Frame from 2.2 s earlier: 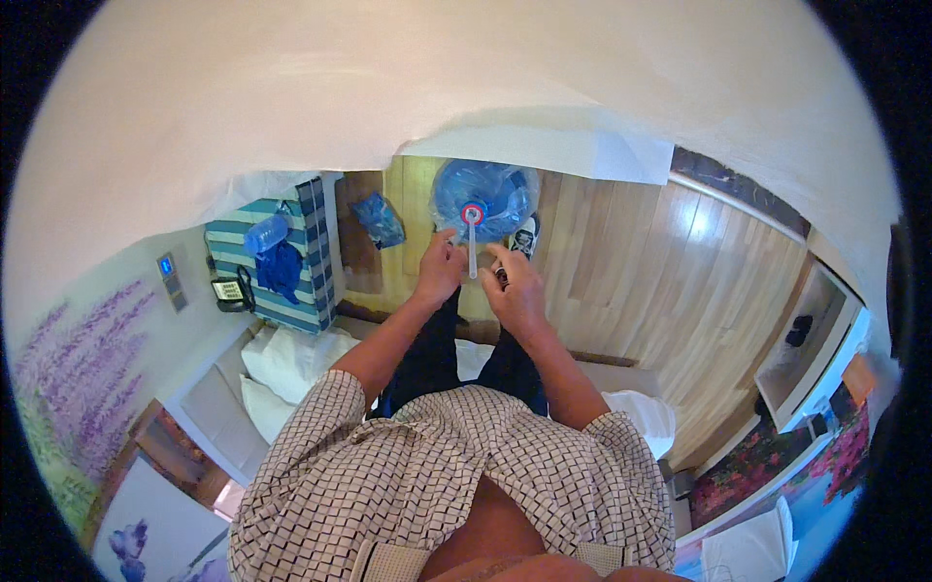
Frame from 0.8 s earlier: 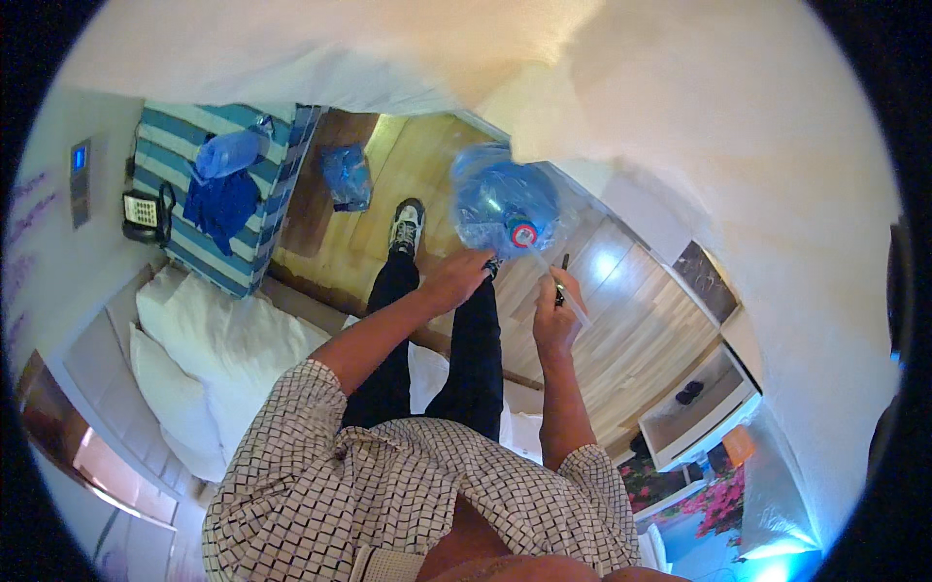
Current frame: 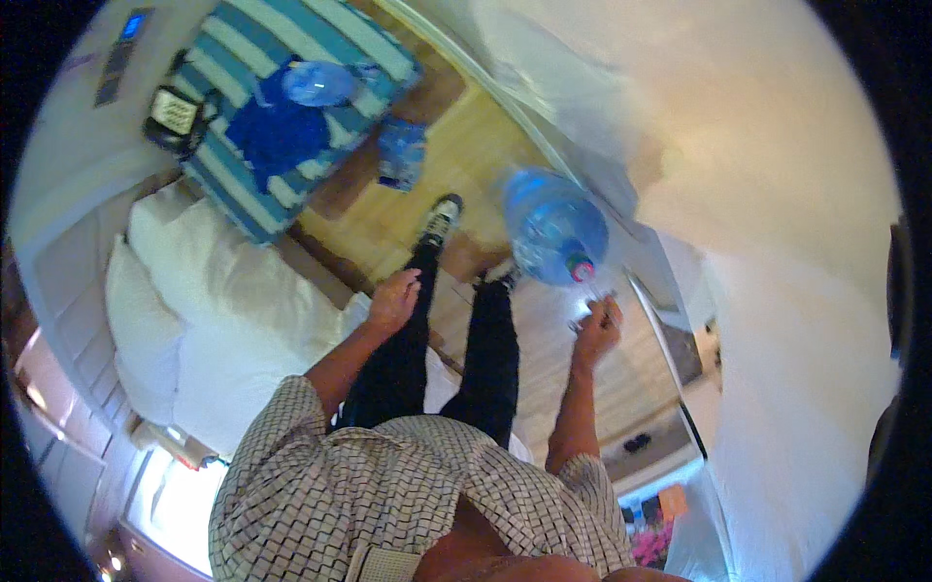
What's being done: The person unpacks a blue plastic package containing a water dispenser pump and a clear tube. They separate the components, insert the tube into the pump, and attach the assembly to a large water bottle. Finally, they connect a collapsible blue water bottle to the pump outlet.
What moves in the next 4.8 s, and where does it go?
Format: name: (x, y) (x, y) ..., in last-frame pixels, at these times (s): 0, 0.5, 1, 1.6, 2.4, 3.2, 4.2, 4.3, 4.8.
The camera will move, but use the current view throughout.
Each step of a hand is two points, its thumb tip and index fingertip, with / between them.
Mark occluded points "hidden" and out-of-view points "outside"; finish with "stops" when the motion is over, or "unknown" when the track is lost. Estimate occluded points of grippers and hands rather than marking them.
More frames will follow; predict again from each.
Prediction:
blue ribbed plastic water pump: (319, 84) (319, 84) (322, 82) (476, 217) (569, 363) (639, 487) (478, 553) (477, 553) (594, 535)
bunch of keys with small knife: (584, 319) (579, 309) (572, 312) (524, 304) (594, 395) (517, 403) (497, 428) (496, 439) (552, 457)
left hand: (415, 282)/(414, 269) (314, 137)/(274, 128) (337, 84)/(282, 78) (455, 251)/(446, 170) (537, 312)/(556, 284) (603, 503)/(655, 425) (451, 534)/(548, 552) (456, 534)/(545, 553) (553, 520)/(646, 526)
right hand: (596, 303)/(604, 295) (594, 289)/(593, 284) (582, 295)/(591, 288) (535, 304)/(539, 283) (568, 405)/(603, 350) (520, 410)/(519, 385) (514, 411)/(507, 396) (511, 419)/(505, 408) (537, 463)/(542, 442)

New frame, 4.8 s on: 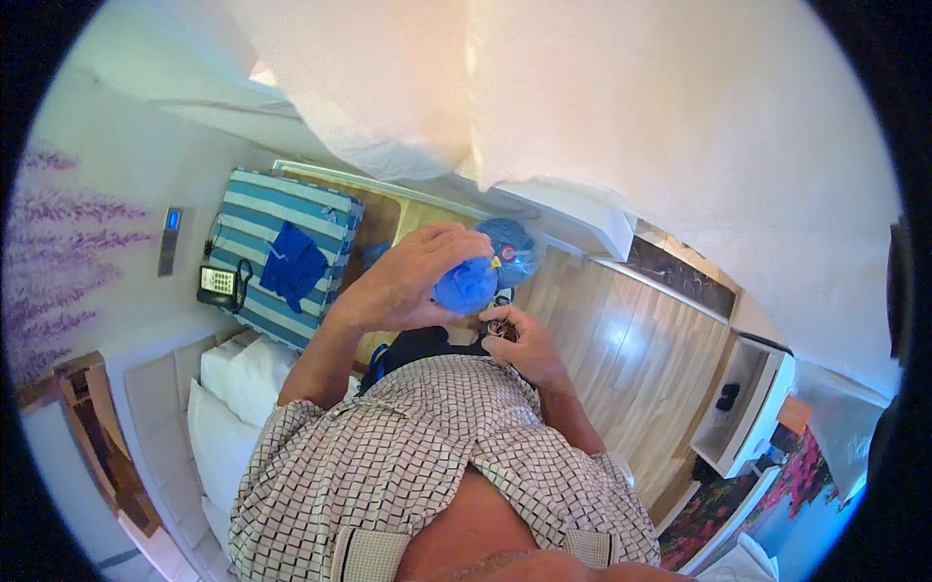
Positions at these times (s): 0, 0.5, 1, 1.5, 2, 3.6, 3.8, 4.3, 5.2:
blue ribbed plastic water pump: (466, 282) (534, 266) (467, 279) (496, 303) (519, 323) (536, 310) (542, 307) (547, 298) (571, 294)
bunch of keys with small knife: (501, 330) (554, 310) (525, 278) (524, 324) hidden (564, 309) (566, 289) (563, 320) (578, 325)
left hand: (462, 312)/(488, 253) (527, 298)/(555, 237) (474, 300)/(472, 258) (499, 292)/(496, 274) (527, 295)/(515, 297) (523, 273)/(530, 279) (522, 273)/(529, 279) (527, 273)/(534, 277) (535, 273)/(546, 277)
right hand: (490, 337)/(485, 322) (540, 306)/(538, 309) (517, 271)/(522, 267) (526, 303)/(521, 310) (523, 330)/(533, 304) (553, 278)/(546, 284) (564, 284)/(565, 283) (536, 325)/(577, 288) (585, 299)/(596, 289)

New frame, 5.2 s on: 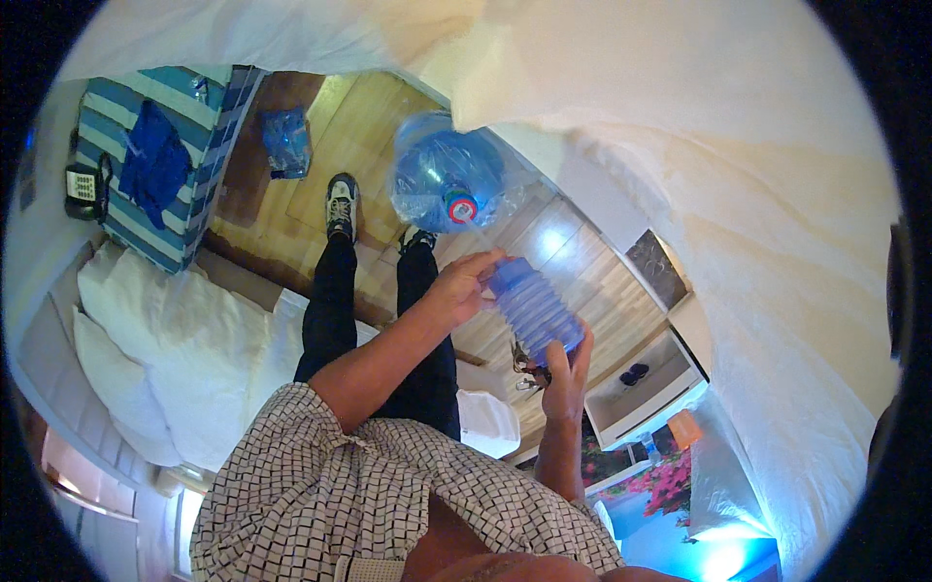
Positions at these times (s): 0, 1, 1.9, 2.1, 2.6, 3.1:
bunch of keys with small knife: (527, 368) (499, 360) (506, 351) (511, 355) (515, 353) (503, 349)
left hand: (494, 249)/(508, 258) (465, 209)/(475, 220) (463, 213)/(474, 223) (463, 212)/(475, 223) (468, 221)/(480, 228) (473, 233)/(485, 242)
right hand: (552, 344)/(570, 318) (536, 343)/(554, 319) (519, 344)/(556, 313) (518, 343)/(556, 312) (529, 344)/(563, 311) (530, 359)/(562, 320)

